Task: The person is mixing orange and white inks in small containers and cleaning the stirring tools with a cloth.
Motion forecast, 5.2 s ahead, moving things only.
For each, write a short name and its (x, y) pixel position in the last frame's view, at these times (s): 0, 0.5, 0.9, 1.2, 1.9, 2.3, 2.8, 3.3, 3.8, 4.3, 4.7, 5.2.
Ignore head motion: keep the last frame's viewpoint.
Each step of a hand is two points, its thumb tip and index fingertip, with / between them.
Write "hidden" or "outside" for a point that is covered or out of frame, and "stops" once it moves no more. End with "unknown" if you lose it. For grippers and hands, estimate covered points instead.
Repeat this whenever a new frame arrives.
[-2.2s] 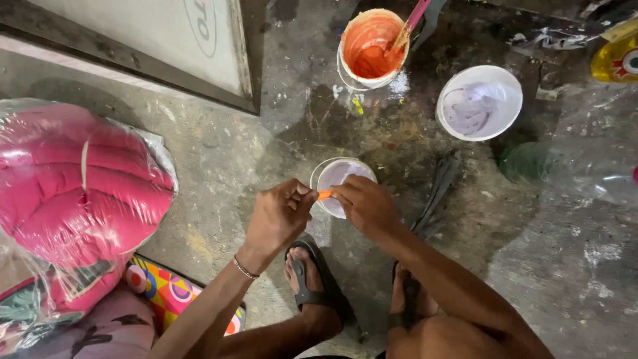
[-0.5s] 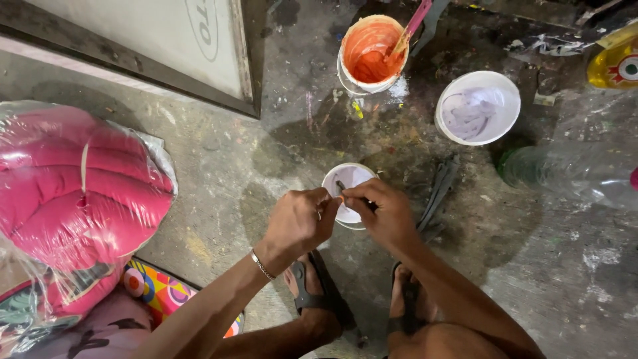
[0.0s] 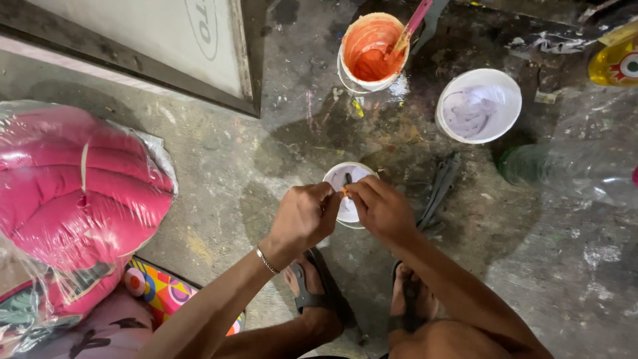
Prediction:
small bucket of orange ink: (373, 52) (373, 52) (373, 52) (373, 52) (373, 52) (373, 52) (373, 52) (373, 52) (375, 47) (283, 136) (289, 202) (307, 146)
pink-handled spatula: (409, 29) (409, 29) (409, 29) (409, 29) (409, 29) (409, 29) (409, 29) (409, 29) (409, 29) (409, 29) (444, 152) (447, 103)
gray cloth strip: (439, 191) (439, 192) (411, 197) (426, 177) hidden hidden hidden hidden hidden hidden hidden hidden
left hand: (335, 197)/(329, 210) (335, 192)/(323, 208) (330, 190)/(320, 200) (313, 197)/(309, 203) (250, 222)/(254, 228) (258, 228)/(266, 234) (277, 223)/(282, 210) (358, 109)/(340, 58) (382, 92)/(361, 38) (320, 172)/(276, 75) (326, 204)/(283, 127) (342, 183)/(284, 93)
right hand: (349, 191)/(348, 193) (358, 189)/(357, 188) (396, 187)/(393, 180) (440, 169)/(439, 152) unknown

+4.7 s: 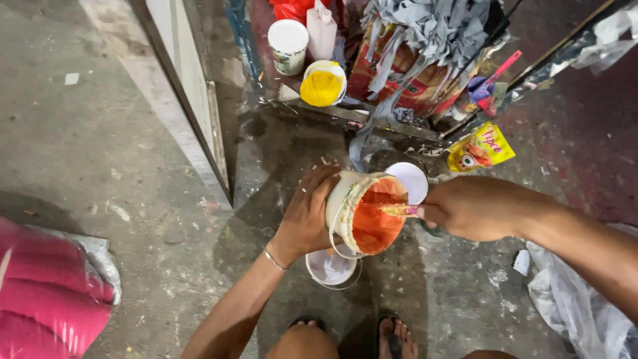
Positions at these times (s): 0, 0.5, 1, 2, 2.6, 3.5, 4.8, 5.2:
small bucket of orange ink: (367, 212) (355, 188) (347, 178) (339, 179) (337, 179) (340, 181) (356, 202) (360, 202)
pink-handled spatula: (397, 210) (391, 179) (391, 200) (433, 222) (437, 196) (446, 246) (441, 197) (433, 258)
left hand: (362, 231)/(339, 178) (359, 222)/(322, 164) (355, 222)/(318, 179) (351, 219)/(314, 168) (356, 218)/(316, 171) (360, 216)/(311, 175) (347, 235)/(343, 169) (350, 211)/(343, 174)
right hand: (420, 209)/(443, 231) (476, 188)/(437, 177) (422, 232)/(426, 229) (508, 267)/(503, 257) (472, 223)/(486, 257) (468, 260)/(505, 290) (489, 215)/(509, 226) (457, 267)/(487, 293)

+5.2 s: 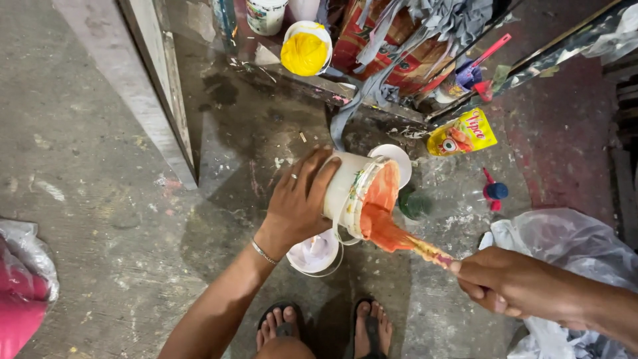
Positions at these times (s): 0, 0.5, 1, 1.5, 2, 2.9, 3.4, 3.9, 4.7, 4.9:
small bucket of orange ink: (361, 195) (364, 199) (356, 190) (366, 207) (366, 233) (373, 235) (360, 217) (366, 209) (364, 214) (363, 224)
pink-handled spatula: (415, 245) (414, 178) (404, 238) (423, 165) (395, 255) (402, 212) (411, 226) (378, 278) (390, 223) (386, 220)
left hand: (342, 201)/(337, 160) (355, 226)/(340, 161) (343, 188)/(326, 166) (352, 256)/(346, 170) (336, 281)/(366, 214) (355, 271)/(368, 187) (339, 214)/(335, 189) (338, 209)/(327, 190) (344, 232)/(334, 173) (343, 246)/(339, 181)
right hand: (454, 264)/(484, 291) (459, 194)/(484, 208) (439, 251)/(470, 281) (466, 156)/(513, 180) (440, 272)/(474, 267) (439, 221)/(482, 235) (429, 246)/(456, 267) (403, 300)/(418, 341) (446, 255)/(439, 253) (459, 263)/(394, 212)

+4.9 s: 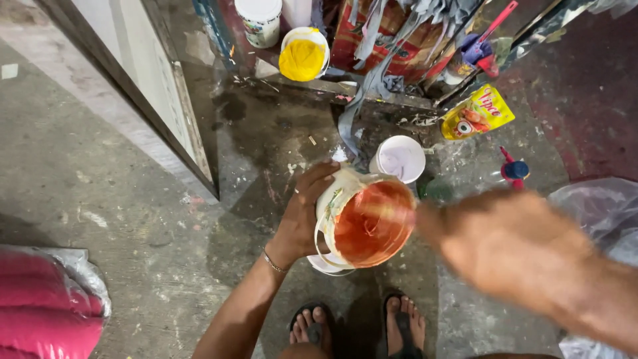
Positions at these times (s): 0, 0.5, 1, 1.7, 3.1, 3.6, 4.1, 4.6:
small bucket of orange ink: (366, 218) (368, 215) (380, 218) (381, 218) (372, 218) (371, 229) (360, 232) (363, 213)
pink-handled spatula: (389, 212) (404, 205) (388, 253) (395, 251) (385, 238) (412, 179) (375, 235) (410, 192)
left hand: (348, 242)/(338, 179) (351, 238)/(341, 180) (360, 243)/(353, 181) (364, 244)/(358, 178) (349, 265)/(361, 174) (342, 275)/(359, 208) (324, 277)/(359, 235) (339, 229)/(336, 176)
right hand: (468, 248)/(396, 204) (472, 242)/(452, 237) (444, 275)/(401, 248) (450, 271)/(418, 253) (416, 242)/(442, 251) (439, 181)/(494, 188) (415, 249)/(460, 232) (474, 212)/(468, 218)

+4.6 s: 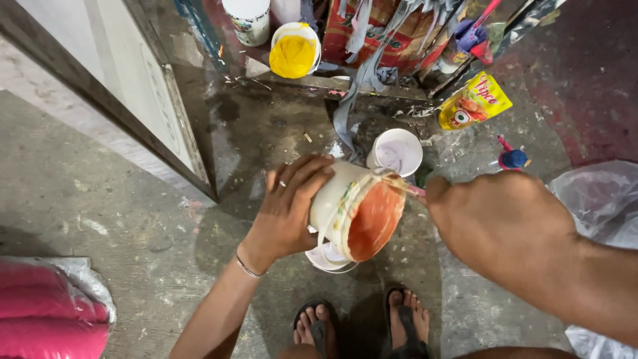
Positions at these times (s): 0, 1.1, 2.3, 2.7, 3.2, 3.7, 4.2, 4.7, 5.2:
small bucket of orange ink: (359, 210) (349, 190) (248, 269) (255, 249) (293, 212) (329, 205) hidden hidden hidden
pink-handled spatula: (405, 186) (389, 199) (347, 147) stops
small white-ink bucket with handle: (330, 257) (330, 257) (333, 226) (333, 222) (368, 225) (418, 181) (354, 180) (313, 218) (322, 194)
orange-handled spatula: hidden (326, 232) (326, 232) (326, 232) (326, 232) (326, 232) (326, 232) (326, 232) (367, 197)
left hand: (336, 227)/(330, 174) (350, 214)/(315, 161) (277, 281)/(242, 263) (283, 262)/(249, 246) (304, 218)/(286, 205) (313, 199)/(316, 197) (337, 240)/(290, 186) (323, 254)/(286, 200) (324, 211)/(287, 177)
right hand: (471, 204)/(466, 210) (426, 199)/(431, 233) (325, 247)/(357, 214) (320, 242)/(346, 209) (347, 244)/(376, 221) (373, 157)/(415, 117) (337, 220)/(369, 171) (342, 241)/(338, 182) (382, 192)/(380, 198)

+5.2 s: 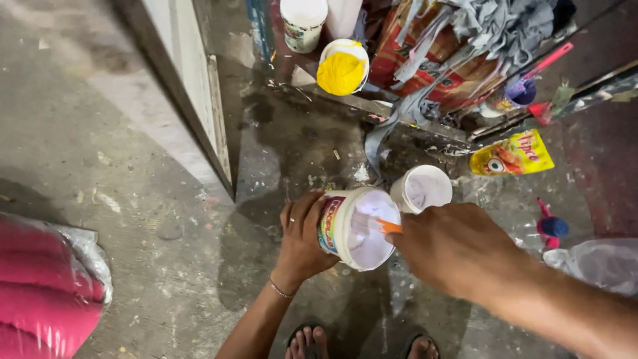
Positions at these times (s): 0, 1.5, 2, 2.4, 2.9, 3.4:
small white-ink bucket with handle: (359, 227) (341, 207) (345, 207) (356, 210) (378, 194) (357, 181)
orange-handled spatula: (386, 226) (402, 256) (440, 258) (463, 244) (527, 200) (509, 187)
left hand: (352, 241)/(324, 201) (353, 243)/(306, 195) (358, 245)/(311, 195) (361, 249)/(325, 195) (374, 231)/(343, 179) (354, 221)/(316, 171)
right hand: (424, 240)/(421, 247) (448, 309)/(463, 311) (488, 311)/(525, 295) (525, 298)/(591, 291) (627, 247)/(607, 249) (572, 226)/(585, 238)

